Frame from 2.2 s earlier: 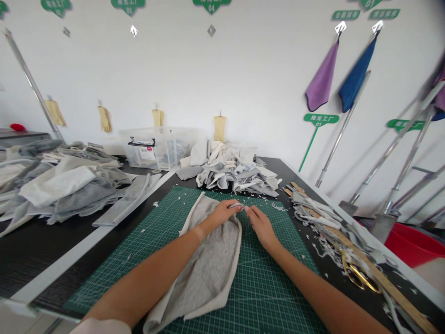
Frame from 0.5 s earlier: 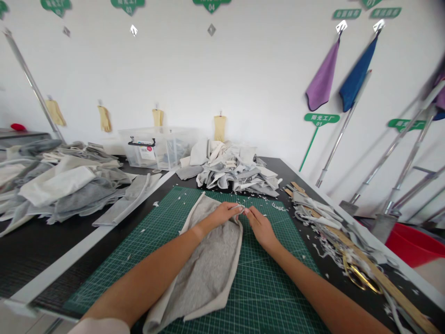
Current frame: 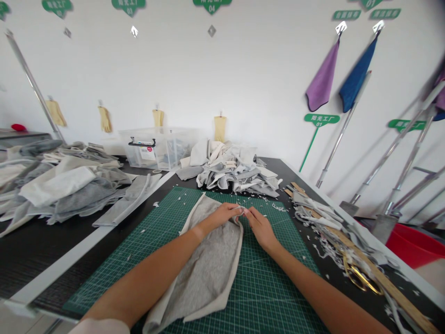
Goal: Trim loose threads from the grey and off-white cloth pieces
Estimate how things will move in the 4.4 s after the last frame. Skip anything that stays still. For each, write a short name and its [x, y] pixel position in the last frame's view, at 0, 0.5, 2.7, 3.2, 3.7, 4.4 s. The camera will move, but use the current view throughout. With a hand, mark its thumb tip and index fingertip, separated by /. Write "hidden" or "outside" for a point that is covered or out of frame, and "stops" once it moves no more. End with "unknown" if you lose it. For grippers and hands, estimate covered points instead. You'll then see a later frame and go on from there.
left hand: [243, 210]/[239, 219] [243, 210]/[240, 219] [244, 212]/[243, 219] [244, 215]/[244, 220] [244, 212]/[243, 216] [242, 191]/[243, 193]

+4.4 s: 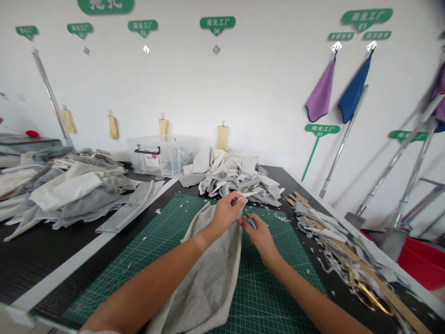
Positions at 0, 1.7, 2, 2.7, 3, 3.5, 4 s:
grey cloth piece with off-white trim: [207, 273] [210, 225] [205, 262] [210, 266] stops
blue thread snips: [251, 222] [316, 188] [263, 214] [260, 221] stops
left hand: [244, 200]/[245, 202] [140, 136]/[141, 132] [188, 165]/[190, 164] [250, 226]/[249, 223] [249, 224]/[247, 226] [250, 229]/[248, 224] [248, 222]/[242, 231]
right hand: [242, 220]/[243, 221] [299, 193]/[325, 208] [256, 214]/[272, 223] [252, 224]/[257, 228] [251, 226]/[250, 222] stops

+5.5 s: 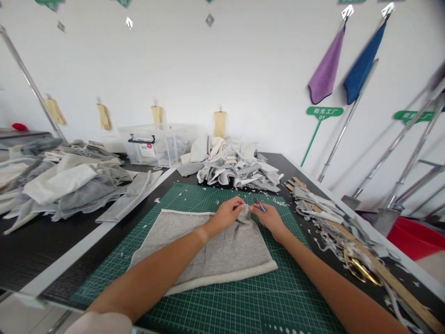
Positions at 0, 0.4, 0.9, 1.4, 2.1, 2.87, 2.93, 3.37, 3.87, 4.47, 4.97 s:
grey cloth piece with off-white trim: [211, 252] [211, 252] [211, 252] [211, 252] [211, 252] [202, 239] [201, 235] [210, 205] [212, 198] [209, 200] [240, 192]
blue thread snips: [261, 207] [258, 207] [251, 207] [250, 207] [250, 208] [248, 214] [248, 214] [268, 187] [292, 176] [321, 164] [377, 141]
left hand: [244, 206]/[245, 207] [244, 204]/[244, 208] [244, 205]/[245, 207] [244, 205]/[245, 208] [244, 203]/[244, 207] [225, 168]/[226, 169] [222, 161]/[223, 162] [206, 131]/[206, 135] [194, 115]/[194, 120] [168, 102]/[172, 108] [172, 102]/[178, 110]
right hand: [250, 208]/[251, 211] [252, 206]/[252, 209] [251, 207]/[253, 215] [251, 208]/[252, 216] [253, 206]/[253, 214] [240, 217]/[248, 223] [240, 217]/[246, 223] [258, 191]/[264, 197] [278, 175]/[279, 181] [299, 167]/[296, 172] [344, 142]/[334, 149]

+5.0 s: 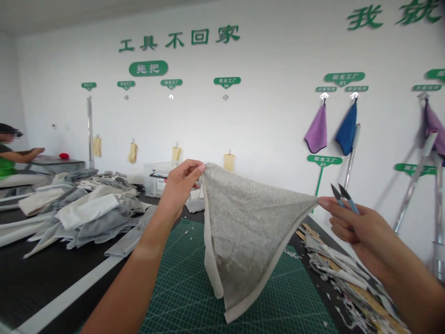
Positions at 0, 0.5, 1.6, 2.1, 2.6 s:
grey cloth piece with off-white trim: [247, 234] [259, 207] [269, 273] [258, 257] [265, 252]
blue thread snips: [347, 201] [367, 160] [299, 185] [287, 216] [292, 251]
left hand: [205, 166]/[206, 168] [210, 148]/[208, 150] [284, 203]/[280, 210] [274, 189]/[269, 201] [267, 173]/[271, 177]
right hand: [323, 200]/[320, 203] [336, 165]/[348, 172] [281, 188]/[280, 195] [275, 216]/[275, 215] [276, 239]/[276, 245]

